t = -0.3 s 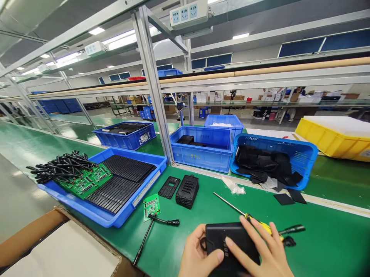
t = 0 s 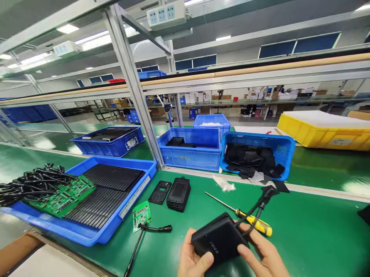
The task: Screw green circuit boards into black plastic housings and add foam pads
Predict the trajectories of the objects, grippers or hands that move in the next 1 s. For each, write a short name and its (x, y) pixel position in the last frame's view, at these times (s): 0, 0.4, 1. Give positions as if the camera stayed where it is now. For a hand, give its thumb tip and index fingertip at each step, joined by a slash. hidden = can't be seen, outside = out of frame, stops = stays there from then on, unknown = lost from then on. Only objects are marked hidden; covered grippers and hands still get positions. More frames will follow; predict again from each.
black housing with circuit board and cables: (219, 241) (228, 259) (231, 259)
left hand: (210, 254)/(203, 242) (229, 275)/(222, 257) (229, 271)/(226, 256)
right hand: (234, 247)/(234, 227) (236, 272)/(232, 249) (236, 270)/(231, 245)

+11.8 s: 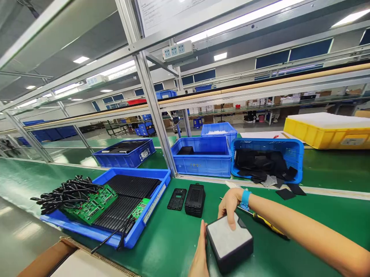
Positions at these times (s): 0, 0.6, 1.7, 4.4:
stack of black housings: (231, 247) (227, 234) (231, 226) (231, 226)
black housing shell: (230, 238) (228, 231) (265, 209) hidden
black housing shell: hidden hidden (204, 215) (231, 225)
white protective sheet: (228, 235) (227, 227) (269, 209) hidden
right hand: (239, 235)/(227, 235) (239, 257)/(216, 213) (272, 224)/(260, 198) unknown

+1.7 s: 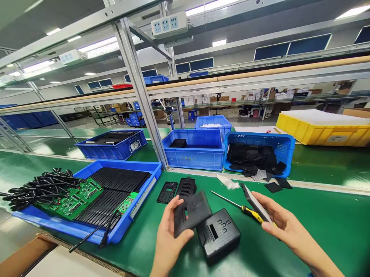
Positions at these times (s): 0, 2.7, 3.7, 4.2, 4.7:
black housing shell: (255, 205) hidden hidden (198, 215) (162, 207)
black housing shell: (192, 213) (222, 226) stops
white protective sheet: (258, 205) hidden (227, 234) (234, 231) (239, 228)

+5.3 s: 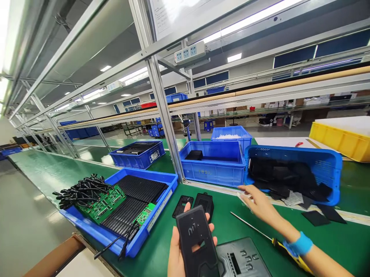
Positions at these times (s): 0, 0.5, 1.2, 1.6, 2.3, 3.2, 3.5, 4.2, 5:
stack of black housings: (242, 261) (242, 261) (242, 261) (242, 261) (242, 261) outside outside outside outside
black housing shell: (197, 242) (227, 265) (225, 274) (227, 276) (224, 270) (241, 257) hidden hidden hidden
white protective sheet: (245, 198) (252, 202) stops
left hand: (183, 225)/(186, 207) (202, 240)/(214, 222) (200, 249)/(215, 230) (200, 256)/(216, 234) (197, 239)/(213, 224) (207, 236)/(208, 222) unknown
right hand: (242, 196)/(237, 188) (241, 270)/(224, 226) outside/(223, 232) (242, 258)/(225, 226) (252, 246)/(233, 228) (259, 246)/(253, 251) unknown

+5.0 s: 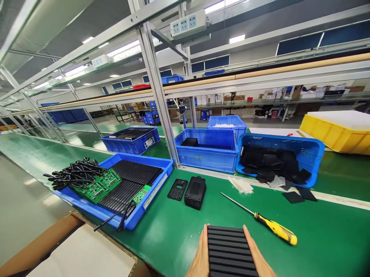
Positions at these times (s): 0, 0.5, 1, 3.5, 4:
stack of black housings: (230, 252) (220, 239) (177, 202) (174, 182) (174, 182)
stack of black vented covers: (195, 192) (195, 192) (195, 192) (195, 192) (212, 218)
right hand: (237, 265)/(244, 226) (228, 224)/(222, 201) (186, 218)/(173, 190) (214, 179)/(212, 176) (255, 188)/(253, 189)

